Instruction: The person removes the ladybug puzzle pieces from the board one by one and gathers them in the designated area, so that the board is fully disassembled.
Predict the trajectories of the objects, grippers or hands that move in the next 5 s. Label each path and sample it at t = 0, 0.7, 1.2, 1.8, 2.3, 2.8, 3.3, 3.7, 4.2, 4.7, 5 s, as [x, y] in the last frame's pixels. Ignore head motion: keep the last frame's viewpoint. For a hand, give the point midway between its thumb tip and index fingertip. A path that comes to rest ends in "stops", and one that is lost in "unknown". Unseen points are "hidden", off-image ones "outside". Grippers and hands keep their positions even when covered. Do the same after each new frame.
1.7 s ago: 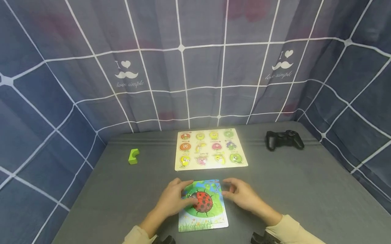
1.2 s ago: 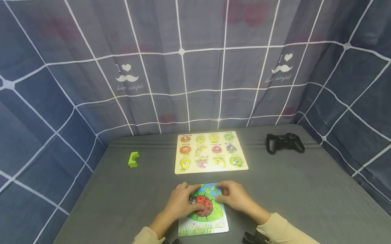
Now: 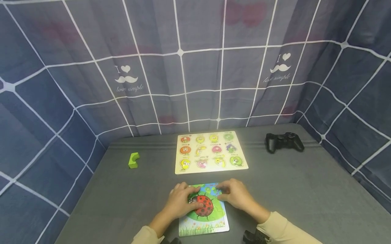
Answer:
blue and green corner puzzle piece: [214, 190] [214, 190] [214, 190] [214, 190] [214, 190] [213, 190] [213, 191] [213, 190] [217, 187] [265, 184] [276, 181]
right hand: [216, 196] [216, 197] [217, 197] [216, 196] [216, 195] [216, 195] [214, 195] [215, 195] [220, 190] [267, 187] [279, 183]

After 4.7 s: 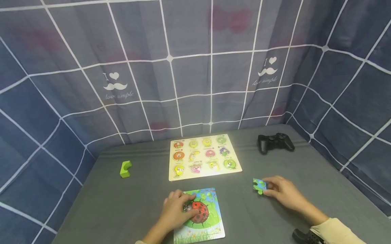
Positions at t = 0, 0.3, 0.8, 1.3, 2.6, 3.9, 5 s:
blue and green corner puzzle piece: [260, 186] [269, 181] [269, 180] [269, 180] [264, 186] stops
right hand: [262, 188] [273, 184] [273, 182] [272, 181] [266, 186] [200, 208] [202, 207]

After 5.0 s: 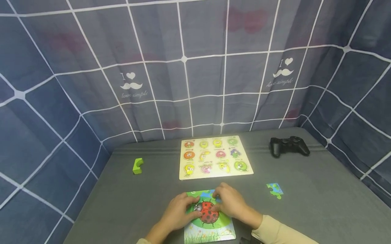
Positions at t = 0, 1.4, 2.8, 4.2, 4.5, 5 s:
blue, green and red edge puzzle piece: [206, 197] [206, 197] [207, 199] [216, 196] [233, 197] [244, 194]
right hand: [211, 207] [212, 208] [210, 204] [218, 200] [234, 200] [247, 198]

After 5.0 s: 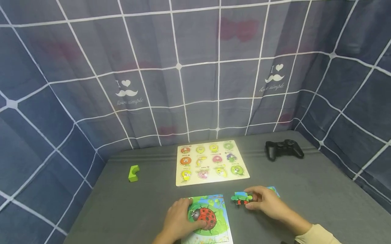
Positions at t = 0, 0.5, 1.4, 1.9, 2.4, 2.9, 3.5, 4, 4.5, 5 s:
blue, green and red edge puzzle piece: [241, 197] [260, 186] [251, 196] stops
right hand: [244, 201] [263, 190] [255, 199] [255, 199] [257, 195] [264, 189] [195, 212] [192, 218] [185, 219] [188, 217]

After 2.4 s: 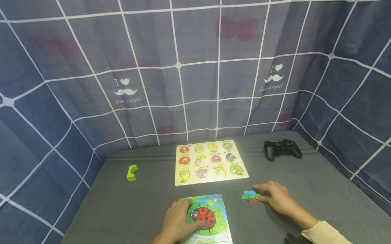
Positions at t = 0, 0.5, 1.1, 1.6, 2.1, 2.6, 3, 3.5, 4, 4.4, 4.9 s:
left hand: [197, 215] [197, 214] [197, 216] [196, 217] [194, 218] [192, 216] [189, 214] stops
right hand: [256, 195] [263, 189] [194, 212] [191, 217] [184, 218] [188, 217] stops

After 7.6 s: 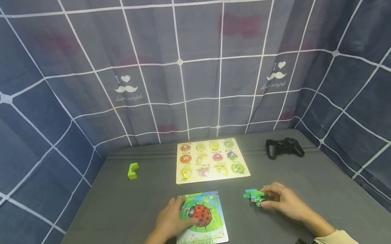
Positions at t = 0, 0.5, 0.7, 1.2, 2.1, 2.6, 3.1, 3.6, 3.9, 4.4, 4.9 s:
green corner puzzle piece with ladybug head: [257, 197] [239, 198] [237, 198] [234, 199] [234, 200] [234, 200] [234, 200] [233, 197] stops
left hand: [190, 211] [190, 211] [190, 211] [190, 211] [190, 212] [190, 212] [190, 212] [190, 212] [190, 212] [206, 223] [205, 225]
right hand: [260, 200] [240, 201] [237, 200] [234, 200] [234, 204] [234, 203] [234, 201] [210, 214] [211, 223] stops

